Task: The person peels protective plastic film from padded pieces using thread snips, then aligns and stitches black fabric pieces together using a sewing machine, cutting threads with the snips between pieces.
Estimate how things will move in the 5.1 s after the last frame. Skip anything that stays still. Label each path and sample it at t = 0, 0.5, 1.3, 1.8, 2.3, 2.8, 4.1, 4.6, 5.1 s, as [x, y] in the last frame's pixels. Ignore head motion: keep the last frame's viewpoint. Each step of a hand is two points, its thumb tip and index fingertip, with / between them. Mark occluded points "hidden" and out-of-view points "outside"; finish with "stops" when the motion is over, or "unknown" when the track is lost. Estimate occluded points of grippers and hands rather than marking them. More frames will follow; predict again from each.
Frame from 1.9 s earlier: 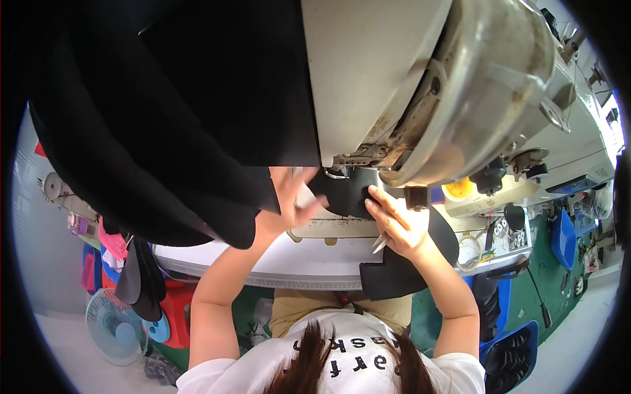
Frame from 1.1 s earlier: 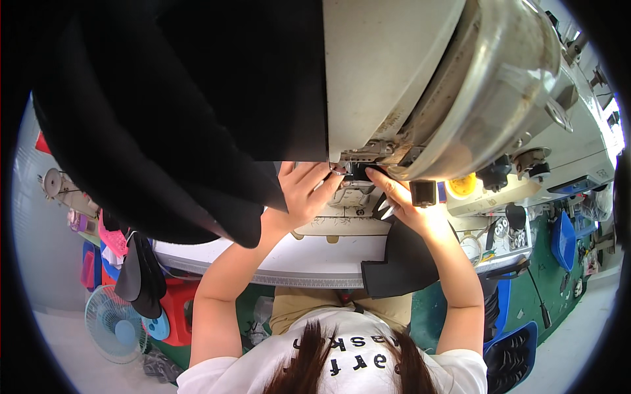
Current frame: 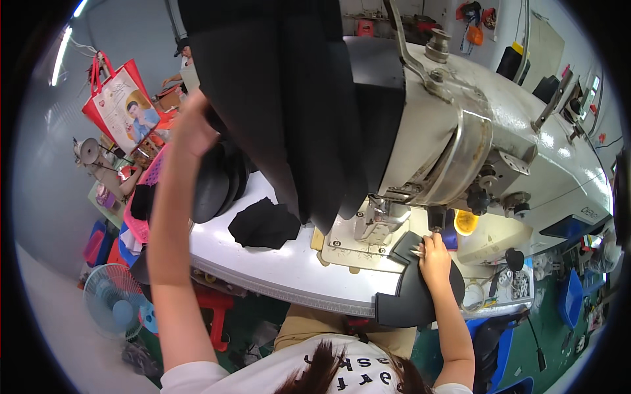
thread snips: [418, 251] [424, 263] [428, 243] [419, 226] hidden hidden hidden [391, 259] [397, 268]
black shoe upper with joined heel piece: [215, 116] [200, 71] [194, 79] hidden hidden hidden hidden hidden hidden
large curved black fabric piece: [412, 288] [412, 288] [411, 271] [410, 258] [409, 253] [408, 250] [408, 250] [391, 223] [399, 220]
small black fabric piece: [264, 225] [264, 225] [267, 224] [328, 243] [358, 233] [358, 234] [358, 231] [369, 223] [368, 214]
left hand: [179, 68]/[186, 62] outside [255, 217]/[248, 199] [339, 226]/[336, 221] [377, 217]/[373, 210] [377, 215]/[377, 210] [379, 209]/[381, 204] [368, 238]/[364, 209] [365, 236]/[370, 232]
right hand: [421, 246]/[426, 238] [429, 258]/[429, 254] [418, 235]/[417, 227] [407, 221]/[404, 214] [428, 215]/[412, 206] [435, 204]/[416, 198] [428, 216]/[412, 206] [387, 245]/[393, 221] [402, 250]/[396, 233]

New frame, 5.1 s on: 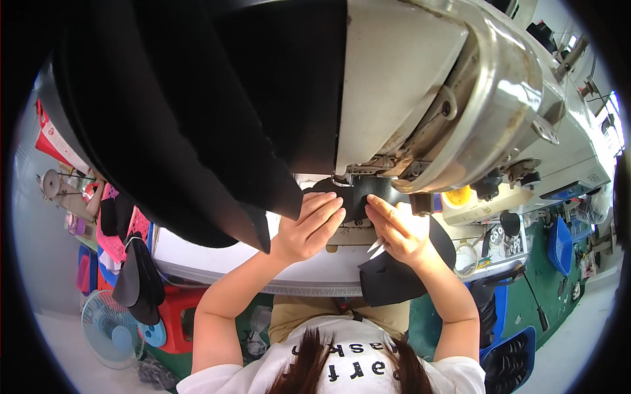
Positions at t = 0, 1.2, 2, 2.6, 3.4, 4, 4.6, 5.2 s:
thread snips: [378, 247] [367, 247] [372, 239] [372, 241] [368, 243] [380, 251] [383, 243] [407, 229]
large curved black fabric piece: [373, 191] [390, 197] [346, 207] [360, 207] [360, 203] [373, 192] [367, 191] [325, 179]
small black fabric piece: [333, 191] [325, 186] [328, 197] [330, 207] [330, 203] [340, 203] [345, 196] hidden
left hand: [335, 214]/[339, 211] [303, 209]/[319, 194] [346, 187]/[340, 169] [344, 185]/[338, 173] [342, 182]/[341, 170] [334, 191]/[327, 164] [334, 203]/[341, 199] [308, 180]/[317, 171]
right hand: [381, 224]/[370, 207] [365, 239]/[363, 224] [367, 227]/[363, 195] [381, 227]/[373, 200] [374, 229]/[368, 201] [382, 228]/[373, 211] [379, 217]/[369, 204] [410, 218]/[404, 208]

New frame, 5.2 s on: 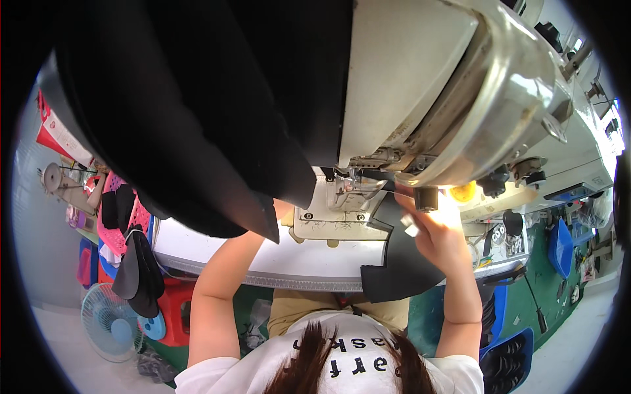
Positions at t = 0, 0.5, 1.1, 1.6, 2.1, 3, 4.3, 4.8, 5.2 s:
thread snips: [409, 226] [494, 382] outside hidden hidden [402, 206] [403, 241] hidden hidden
large curved black fabric piece: [327, 173] [277, 154] hidden [54, 90] [94, 95] [94, 95] hidden hidden hidden
large curved black fabric piece: [406, 258] [406, 258] [406, 258] [406, 258] [406, 258] [406, 258] [413, 276] [463, 372] [402, 248]
small black fabric piece: hidden [210, 228] [210, 228] [210, 228] [210, 228] [231, 220] [368, 255] [370, 245] [311, 234]
left hand: [310, 174]/[319, 165] [264, 124]/[273, 114] unknown

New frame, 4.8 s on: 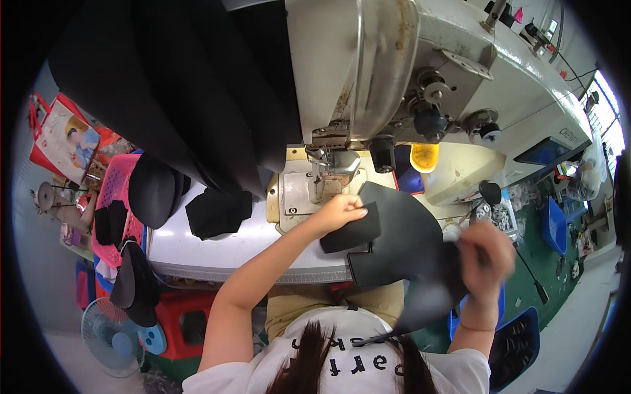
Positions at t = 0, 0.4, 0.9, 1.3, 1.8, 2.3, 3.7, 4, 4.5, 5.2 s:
thread snips: hidden hidden hidden hidden hidden hidden [362, 187] [357, 241] [360, 203] [355, 221]
large curved black fabric piece: [434, 291] [361, 196] [368, 192] [367, 192] [368, 195] [362, 185] [342, 189] [350, 159] [334, 176] [320, 165]
small black fabric piece: [353, 230] [290, 211] [305, 192] [309, 185] [308, 189] [306, 184] [303, 160] [307, 167] [299, 183] hidden
left hand: [364, 212]/[359, 215] [305, 193]/[302, 195] [322, 178]/[316, 174] [319, 168]/[315, 166] [311, 176]/[307, 157] [317, 168]/[312, 162] [306, 174]/[316, 169] [299, 177]/[312, 162] [288, 201]/[291, 191] [318, 170]/[298, 165]
right hand: [458, 238]/[459, 237] [368, 181]/[366, 169] [390, 164]/[380, 159] [387, 160]/[369, 157] [397, 162]/[370, 162] [377, 173]/[365, 165] [367, 177]/[352, 163] [355, 228]/[336, 208] [369, 195]/[350, 180] [359, 205]/[345, 180]

